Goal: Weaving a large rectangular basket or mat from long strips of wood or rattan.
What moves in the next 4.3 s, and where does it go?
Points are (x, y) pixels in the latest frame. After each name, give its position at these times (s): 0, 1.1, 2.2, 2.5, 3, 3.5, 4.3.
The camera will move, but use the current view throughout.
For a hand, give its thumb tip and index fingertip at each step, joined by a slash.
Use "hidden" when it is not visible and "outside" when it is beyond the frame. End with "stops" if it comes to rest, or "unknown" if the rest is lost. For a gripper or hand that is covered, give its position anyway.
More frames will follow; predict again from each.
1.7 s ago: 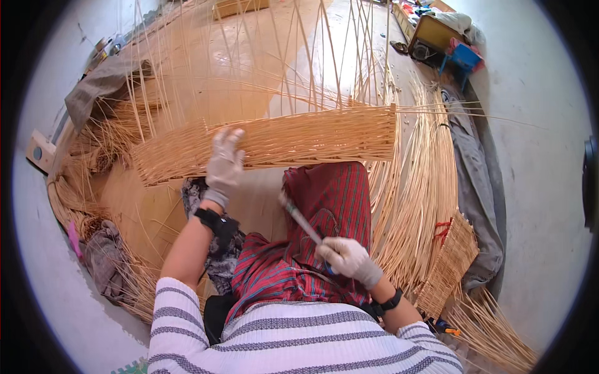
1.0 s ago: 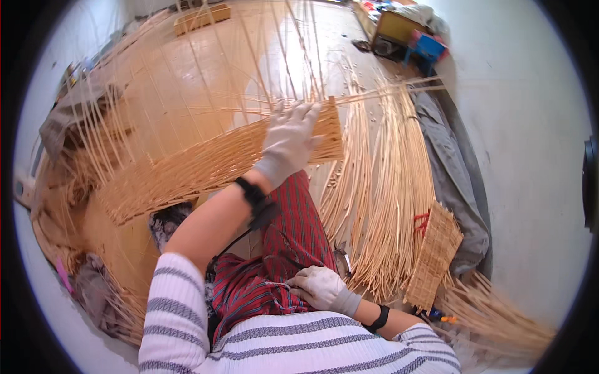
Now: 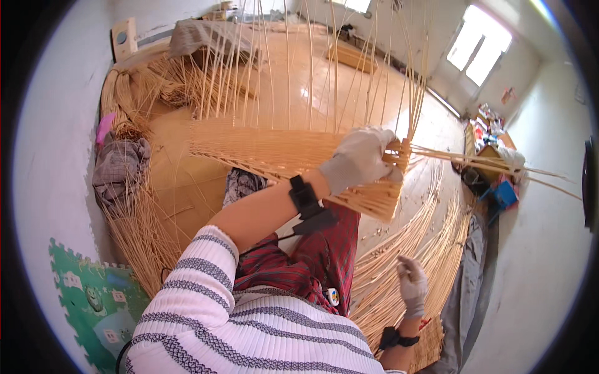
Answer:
rectangular wicker basket: (299, 164) (365, 164) (349, 157) (346, 163) (347, 162) (338, 174) (339, 151)
left hand: (395, 173)/(394, 143) (404, 190)/(405, 153) (298, 107)/(292, 106) (292, 105)/(293, 104) (290, 111)/(287, 108) (339, 172)/(350, 147) (268, 125)/(269, 125)
right hand: (400, 267)/(401, 258) (466, 233)/(461, 236) (404, 168)/(418, 154) (407, 169)/(418, 164) (402, 168)/(415, 151) (362, 161)/(377, 171) (265, 171)/(263, 161)

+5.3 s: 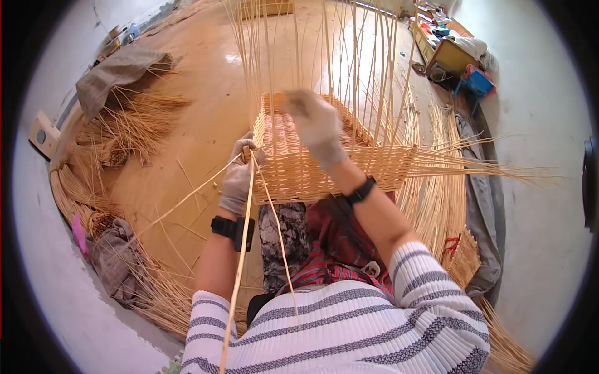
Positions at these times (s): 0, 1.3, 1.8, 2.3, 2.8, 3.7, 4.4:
rectangular wicker basket: (323, 154) (327, 147) (322, 153) (334, 145) (337, 146) (327, 146) (328, 149)
left hand: (265, 155)/(258, 148) (342, 172)/(350, 139) (376, 170)/(393, 144) (248, 161)/(244, 157) (248, 174)/(233, 153) (309, 158)/(301, 139) (330, 141)/(327, 148)
right hand: (290, 109)/(294, 94) (380, 101)/(379, 93) (414, 144)/(420, 135) (315, 200)/(301, 192) (295, 161)/(288, 149) (344, 139)/(339, 137) (351, 101)/(346, 94)

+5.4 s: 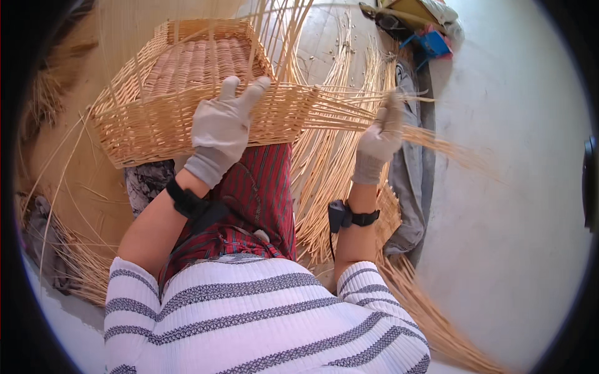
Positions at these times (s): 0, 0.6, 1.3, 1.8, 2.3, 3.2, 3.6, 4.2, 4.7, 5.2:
rectangular wicker basket: (201, 93) (187, 94) (176, 94) (185, 98) (187, 91) (187, 91) (187, 91) (194, 85) (209, 87) (210, 86)
single rattan strip: hidden hidden hidden (117, 248) (117, 248) (117, 248) (86, 229) (51, 205) (39, 170) (25, 171)
left hand: (244, 110)/(259, 78) (245, 82)/(254, 65) (124, 159)/(117, 147) (168, 265)/(165, 262) (143, 257)/(132, 253) (161, 247)/(162, 249) (68, 230)/(71, 226) (69, 168)/(68, 162) (67, 139)/(68, 133) (63, 134)/(65, 128)
right hand: (376, 111)/(390, 90) (282, 81)/(277, 75) (190, 136)/(185, 127) (203, 157)/(198, 154) (209, 182)/(205, 178) (222, 186)/(218, 180) (176, 183)/(171, 177) (120, 144)/(116, 132) (111, 116)/(118, 107) (112, 118)/(115, 107)

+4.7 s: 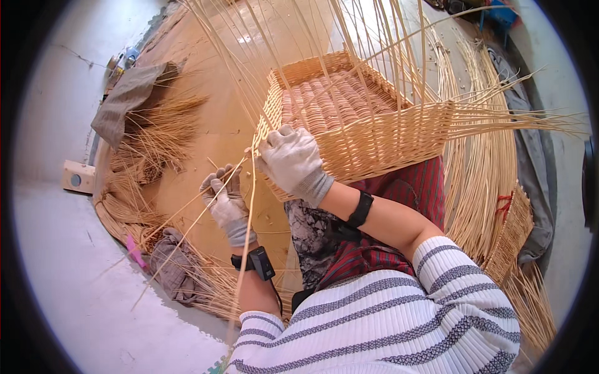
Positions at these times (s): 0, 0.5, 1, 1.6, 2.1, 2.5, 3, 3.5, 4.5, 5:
rectangular wicker basket: (346, 122) (346, 120) (340, 130) (341, 135) (348, 129) (339, 124) (338, 125) (340, 124) (345, 117) (346, 118)
single rattan strip: (183, 208) (164, 208) (174, 222) (175, 224) (191, 160) (192, 128) (194, 112) hidden hidden hidden
left hand: (213, 182)/(213, 176) (208, 177)/(210, 172) (207, 188)/(208, 183) (200, 190)/(202, 184) (237, 176)/(238, 168) (257, 165)/(249, 157) (253, 167)/(247, 162) (254, 162)/(250, 156) (273, 155)/(269, 152) (271, 156)/(265, 152)
right hand: (264, 160)/(268, 151) (262, 161)/(263, 152) (321, 209)/(322, 206) (330, 202)/(332, 201) (443, 108)/(441, 100) (432, 65)/(428, 65) (403, 32)/(403, 25) (436, 105)/(435, 101) (362, 130)/(354, 133) (298, 77)/(315, 81)

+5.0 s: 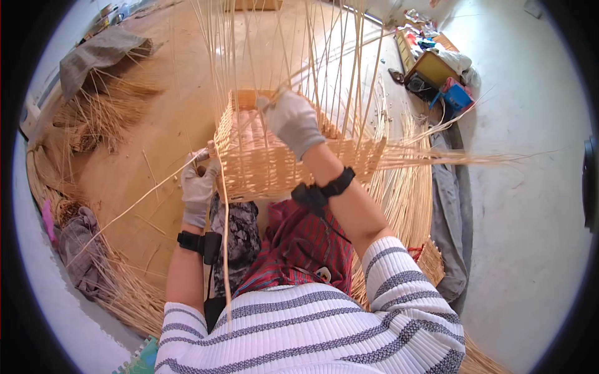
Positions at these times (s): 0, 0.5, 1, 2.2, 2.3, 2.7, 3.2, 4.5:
rectangular wicker basket: (285, 150) (280, 141) (277, 144) (257, 146) (257, 147) (252, 151) (243, 153) (266, 153)
left hand: (215, 159)/(210, 155) (218, 156)/(206, 150) (218, 162)/(206, 155) (218, 153)/(210, 151) (218, 152)/(209, 150) (217, 153)/(209, 151) (219, 155)/(209, 148) (166, 160)/(167, 154)
right hand: (267, 99)/(277, 108) (266, 47)/(253, 57) (282, 87)/(294, 90) (247, 89)/(262, 44) (255, 122)/(263, 84) (228, 66)/(225, 44) (241, 55)/(238, 68) (213, 155)/(212, 131)

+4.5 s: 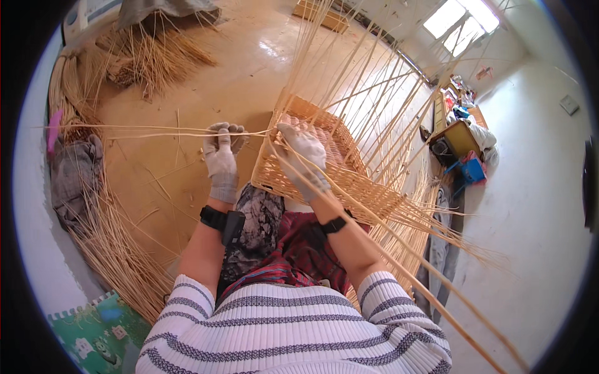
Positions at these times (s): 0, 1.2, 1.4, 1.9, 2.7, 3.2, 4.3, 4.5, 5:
rectangular wicker basket: (323, 164) (333, 170) (339, 169) (340, 160) (339, 162) (338, 163) (333, 165) (331, 170) (329, 165)
left hand: (224, 129)/(226, 125) (217, 144)/(229, 138) (235, 138)/(251, 135) (266, 137)/(269, 140) (274, 148)/(276, 148) (274, 149)/(274, 146) (284, 148)/(282, 143) (283, 145)/(281, 140) (265, 142)/(258, 139)
right hand: (275, 146)/(283, 124) (231, 161)/(233, 157) (243, 169)/(246, 160) (257, 186)/(261, 179) (274, 166)/(285, 156) (278, 155)/(287, 156) (351, 140)/(355, 139) (322, 93)/(334, 69) (352, 177)/(350, 172)

